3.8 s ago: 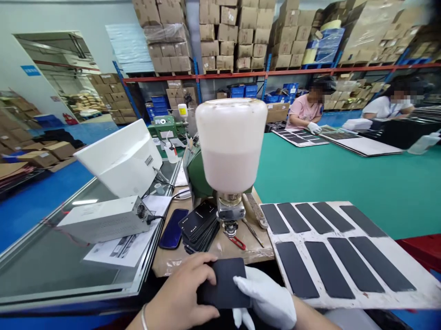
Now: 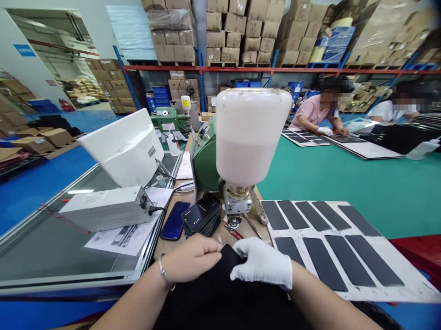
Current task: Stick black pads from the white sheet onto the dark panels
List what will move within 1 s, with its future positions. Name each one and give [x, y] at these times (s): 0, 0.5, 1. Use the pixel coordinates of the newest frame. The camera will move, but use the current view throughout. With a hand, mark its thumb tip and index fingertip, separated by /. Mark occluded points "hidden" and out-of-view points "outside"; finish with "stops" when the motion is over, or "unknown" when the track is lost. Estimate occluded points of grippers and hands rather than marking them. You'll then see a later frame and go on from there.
dark rectangular panel: [226, 268] [253, 254] [213, 268]
left hand: [224, 255]/[223, 270] [215, 220]/[239, 222] [169, 244]/[195, 241]
right hand: [234, 279]/[232, 265] [247, 235]/[243, 229] [208, 258]/[200, 246]

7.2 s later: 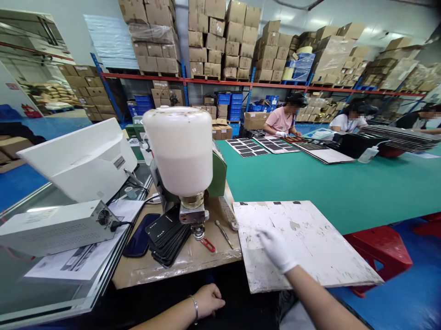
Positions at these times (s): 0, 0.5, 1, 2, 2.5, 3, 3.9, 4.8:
small cleaning brush: [224, 234] [219, 234] [186, 256] [180, 254] [181, 263] [185, 249] hidden [191, 240]
left hand: [226, 305]/[219, 299] [198, 278]/[202, 284] [196, 275]/[200, 281] [195, 277]/[200, 282] stops
right hand: [276, 225]/[275, 221] [219, 236]/[221, 236] [188, 261]/[190, 267] [185, 262]/[185, 271] [187, 265]/[186, 278] [188, 252]/[189, 253] unknown

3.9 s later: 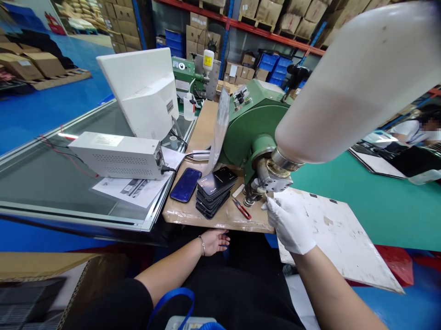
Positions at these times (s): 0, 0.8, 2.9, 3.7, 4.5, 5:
small cleaning brush: hidden [273, 201] [253, 222] [251, 220] [254, 202] [254, 209]

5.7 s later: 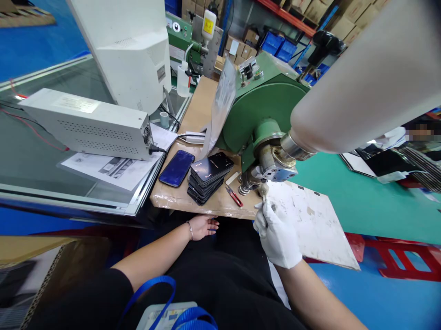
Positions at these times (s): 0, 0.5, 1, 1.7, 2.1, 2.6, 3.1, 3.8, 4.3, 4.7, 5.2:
small cleaning brush: [264, 197] [265, 196] [266, 198] [262, 193] [260, 192] [247, 186] [251, 185] stops
dark rectangular panel: hidden hidden hidden hidden hidden [211, 166] [211, 166] [211, 162] [213, 163] [214, 164] [214, 207]
left hand: [215, 214]/[218, 219] [215, 214]/[218, 218] [214, 213]/[217, 218] [214, 213]/[217, 218] [214, 213]/[218, 218] [223, 221]/[221, 223] [233, 183]/[231, 182] [224, 170]/[216, 162] unknown
right hand: [266, 201]/[259, 208] [270, 199]/[261, 201] [266, 203]/[270, 201] [261, 197]/[261, 200] [259, 198]/[259, 200] [247, 193]/[248, 197] [249, 192]/[246, 191] [257, 224]/[251, 226] [278, 240]/[272, 214] [274, 242]/[265, 219] [267, 215]/[237, 226]

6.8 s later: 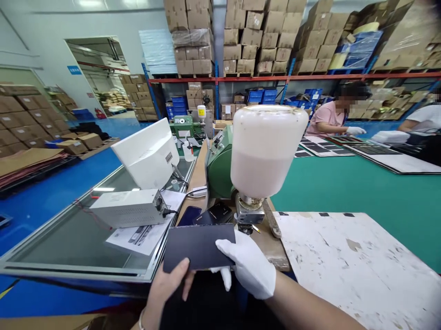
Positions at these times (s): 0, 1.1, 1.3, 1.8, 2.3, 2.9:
dark rectangular panel: [200, 247] [207, 272] [227, 273] [281, 250] [208, 240] [238, 275]
dark rectangular panel: hidden hidden [200, 305] [230, 280] [218, 287] [201, 298]
right hand: [218, 241]/[208, 242] [216, 245]/[213, 246] [230, 270]/[232, 258] [299, 252]/[289, 244] [228, 240]/[224, 236] [249, 285]/[247, 274]

